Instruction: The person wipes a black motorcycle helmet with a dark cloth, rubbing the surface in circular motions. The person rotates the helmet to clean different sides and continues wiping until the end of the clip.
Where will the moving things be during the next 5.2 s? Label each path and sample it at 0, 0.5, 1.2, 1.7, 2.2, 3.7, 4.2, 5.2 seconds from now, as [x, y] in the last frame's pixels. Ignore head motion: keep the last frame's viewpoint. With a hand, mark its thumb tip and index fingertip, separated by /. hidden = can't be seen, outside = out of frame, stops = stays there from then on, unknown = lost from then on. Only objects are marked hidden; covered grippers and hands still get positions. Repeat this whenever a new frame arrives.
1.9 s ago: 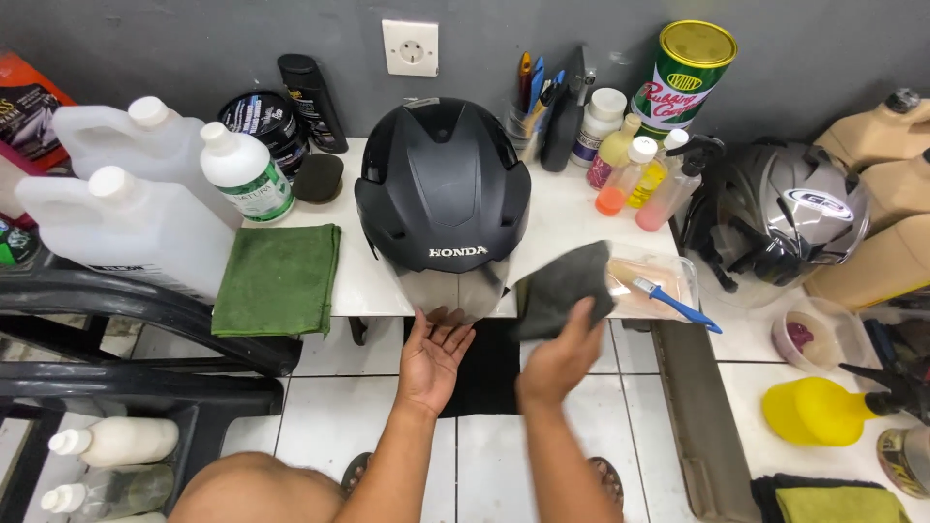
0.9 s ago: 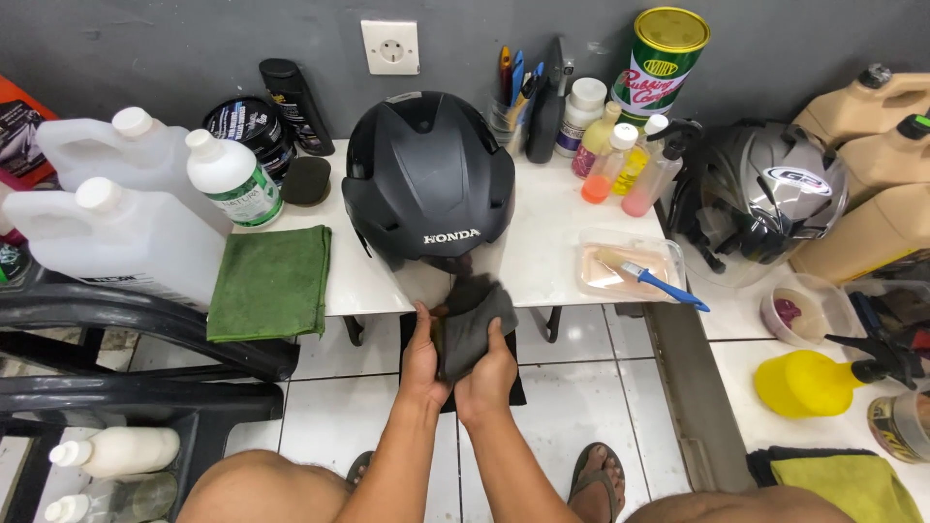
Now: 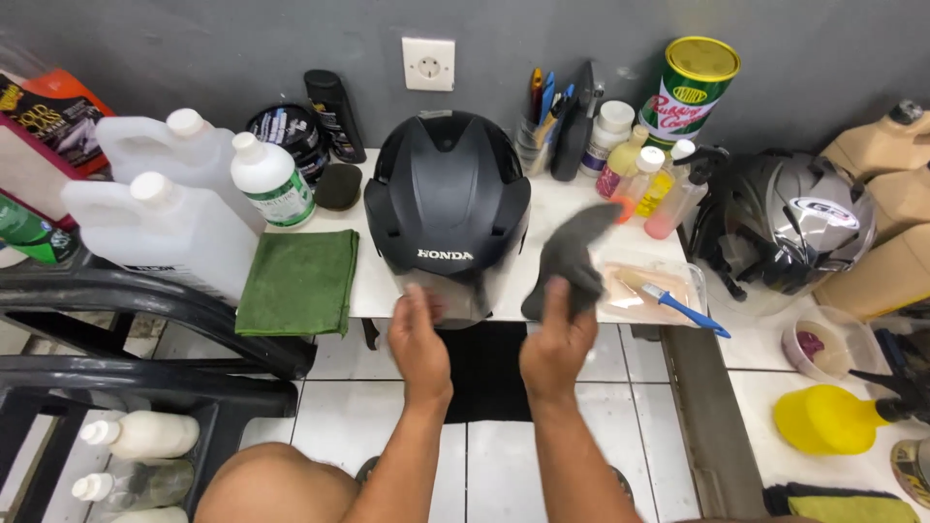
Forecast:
black Honda motorcycle helmet: [448, 202] [446, 196] [446, 203] [451, 220] [453, 216] [453, 218] [448, 218] [456, 222]
dark grey cloth: [571, 261] [482, 196] [614, 202] [536, 196] [508, 222] [558, 205] [532, 172] [543, 196]
left hand: [411, 285]/[438, 304] [414, 239]/[443, 259] [440, 230]/[452, 231] [435, 246]/[433, 233] [430, 249]/[433, 234] [433, 242]/[436, 222] [428, 249]/[432, 229] [430, 255]/[431, 234]
right hand: [565, 281]/[558, 264] [470, 244]/[467, 204] [631, 175]/[636, 176] [536, 218]/[526, 192] [504, 250]/[487, 229] [561, 193]/[556, 184] [525, 204]/[523, 166] [521, 234]/[532, 191]

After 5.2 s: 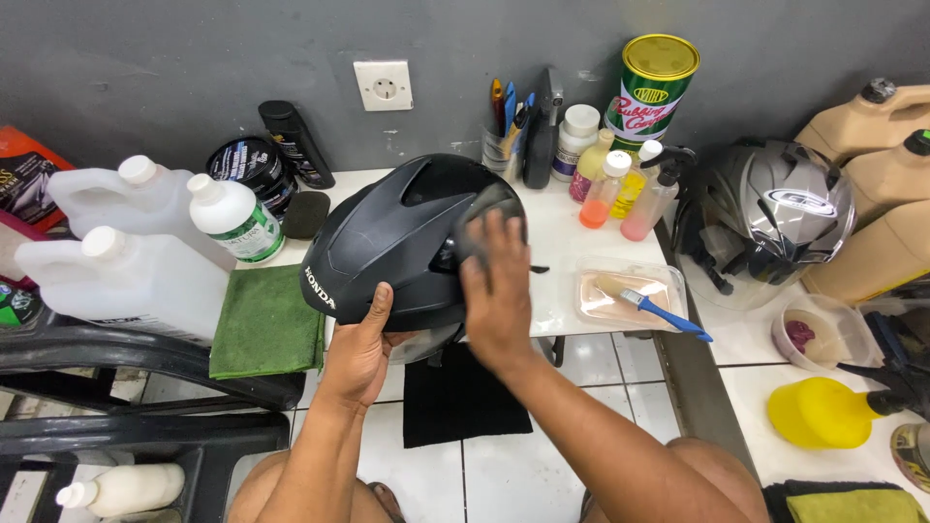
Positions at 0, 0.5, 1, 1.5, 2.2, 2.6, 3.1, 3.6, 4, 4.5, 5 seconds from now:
black Honda motorcycle helmet: [416, 247] [410, 240] [400, 241] [403, 236] [406, 235] [412, 238] [419, 234] [415, 228] [416, 221] [410, 219] [425, 216]
dark grey cloth: [491, 221] [526, 243] [465, 226] [487, 225] [497, 220] [445, 176] [542, 245] [470, 260] [503, 211] [425, 313] [415, 325]
left hand: [384, 289]/[385, 266] [366, 263]/[375, 262] [324, 238]/[332, 245] [342, 190]/[335, 208] [343, 191]/[344, 216] [347, 195]/[345, 215] [345, 194]/[340, 212] [328, 201]/[332, 224] [359, 195]/[347, 207] [352, 206]/[333, 225] [358, 176]/[343, 194]
right hand: [473, 262]/[480, 217] [537, 201]/[533, 206] [453, 268]/[447, 249] [476, 231]/[472, 218] [494, 182]/[495, 201] [434, 206]/[422, 188] [546, 229]/[534, 242] [432, 288]/[453, 247] [481, 229]/[494, 195] [455, 292]/[435, 298] [451, 296]/[446, 305]

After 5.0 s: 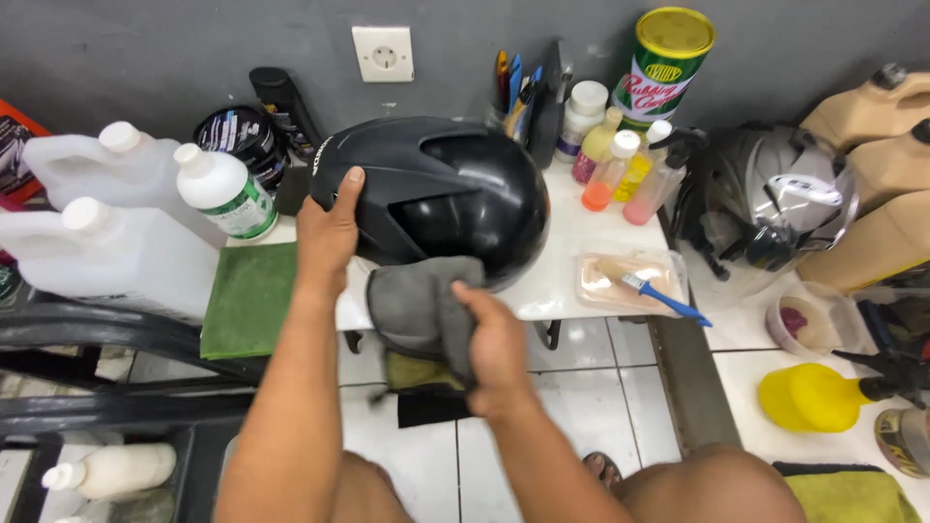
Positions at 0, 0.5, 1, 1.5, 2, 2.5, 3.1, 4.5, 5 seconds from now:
black Honda motorcycle helmet: [432, 200] [443, 216] [435, 202] [428, 196] [440, 190] [443, 189] [448, 189] [452, 193] [459, 200]
dark grey cloth: [423, 312] [555, 201] [525, 264] [490, 146] [511, 235] [525, 222] [492, 157] [532, 227] [433, 333]
left hand: [364, 157]/[345, 176] [407, 232]/[345, 218] [364, 182]/[351, 160] [438, 180]/[425, 147] [450, 183]/[425, 144] stops
right hand: [461, 284]/[454, 293] [546, 192]/[545, 193] [539, 243]/[530, 264] [482, 171]/[495, 167] [478, 277]/[504, 239] [528, 212]/[523, 192] [471, 164]/[486, 138] [543, 226]/[528, 210] [492, 286]/[463, 281]

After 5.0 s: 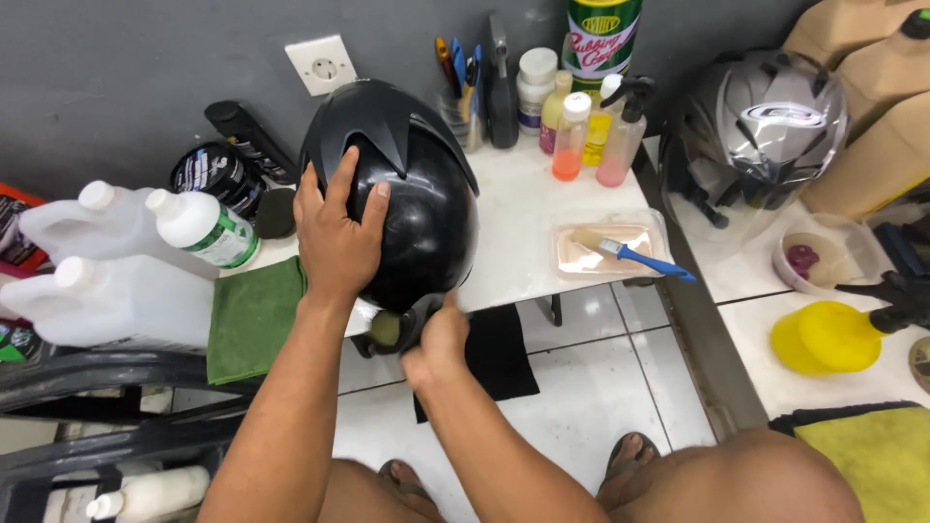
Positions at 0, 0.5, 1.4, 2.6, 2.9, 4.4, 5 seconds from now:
dark grey cloth: [400, 327] [473, 207] [484, 217] [475, 252] [483, 211] [365, 111] [443, 94]
left hand: [383, 184]/[352, 148] [382, 188]/[353, 151] [374, 190]/[354, 150] [405, 193]/[317, 146] [404, 188]/[315, 144] [401, 190]/[307, 147] [397, 190]/[308, 155]
right hand: [450, 273]/[424, 273] [468, 227]/[470, 193] [494, 211]/[486, 205] [472, 234]/[463, 235] [494, 195]/[477, 217] [355, 138]/[357, 106] [434, 73]/[446, 87]

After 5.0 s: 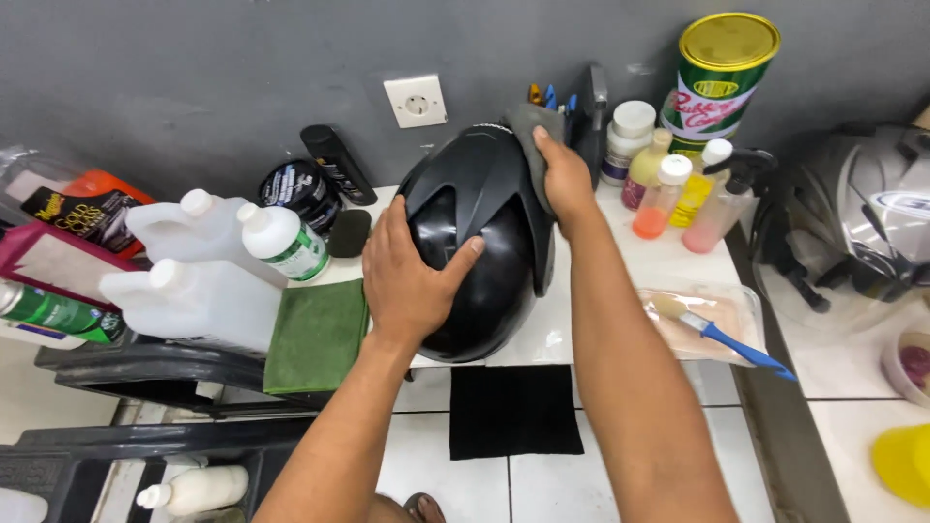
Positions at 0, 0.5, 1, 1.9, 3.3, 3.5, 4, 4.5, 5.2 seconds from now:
dark grey cloth: [535, 142] [538, 323] [443, 405] [564, 328] [564, 314] [538, 236] [531, 201] [489, 347] [512, 398]
left hand: [483, 245]/[398, 197] [484, 247]/[398, 204] [486, 248]/[394, 213] [503, 227]/[473, 159] [505, 229]/[465, 165] [497, 217]/[465, 169] [492, 213]/[469, 171] [487, 215]/[468, 176] [519, 363]/[515, 364]
right hand: [532, 123]/[537, 133] [544, 315]/[522, 315] [466, 381]/[452, 380] [552, 355]/[565, 325] [550, 348]/[584, 305] [512, 273]/[521, 230] [526, 243]/[544, 201] [467, 387]/[459, 353] [562, 336]/[569, 341]

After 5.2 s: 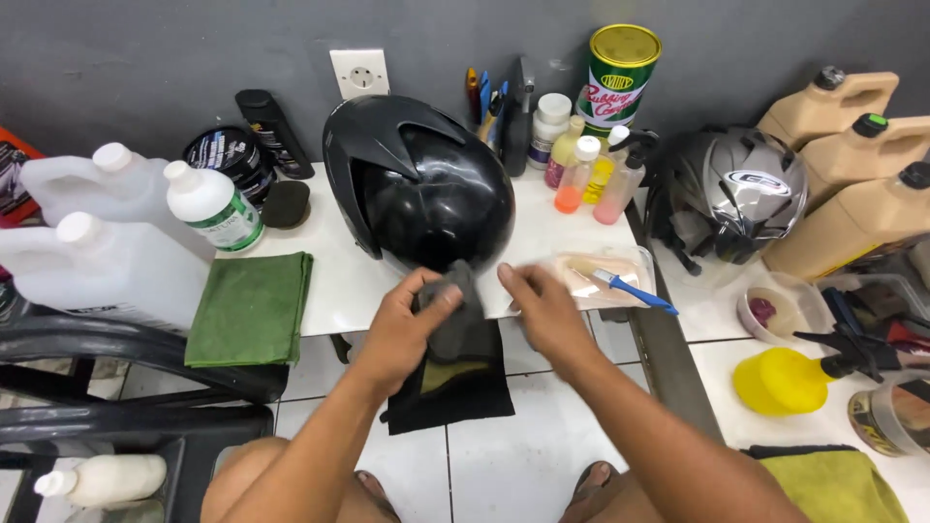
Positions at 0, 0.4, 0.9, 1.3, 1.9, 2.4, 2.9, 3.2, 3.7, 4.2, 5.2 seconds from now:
dark grey cloth: [456, 323] [469, 320] [427, 382] [498, 349] [477, 357] [461, 354] [472, 349] [473, 356] [476, 362] [476, 353] [466, 338]
left hand: [462, 289]/[459, 295] [461, 330]/[442, 319] [433, 327]/[439, 317] [395, 279]/[476, 297] [468, 339]/[466, 329] [459, 328]/[469, 324] [475, 323]/[480, 314] [476, 326]/[482, 316] [474, 333]/[481, 327] [475, 342]/[477, 331] [410, 274]/[461, 283]
right hand: [499, 265]/[503, 278] [502, 294]/[492, 299] [518, 367]/[464, 334] [521, 341]/[511, 320] [515, 321]/[518, 305] [499, 333]/[489, 318] [483, 342]/[477, 333] [492, 331]/[491, 331] [483, 338]/[486, 335] [487, 353]/[505, 340] [505, 333]/[484, 326]

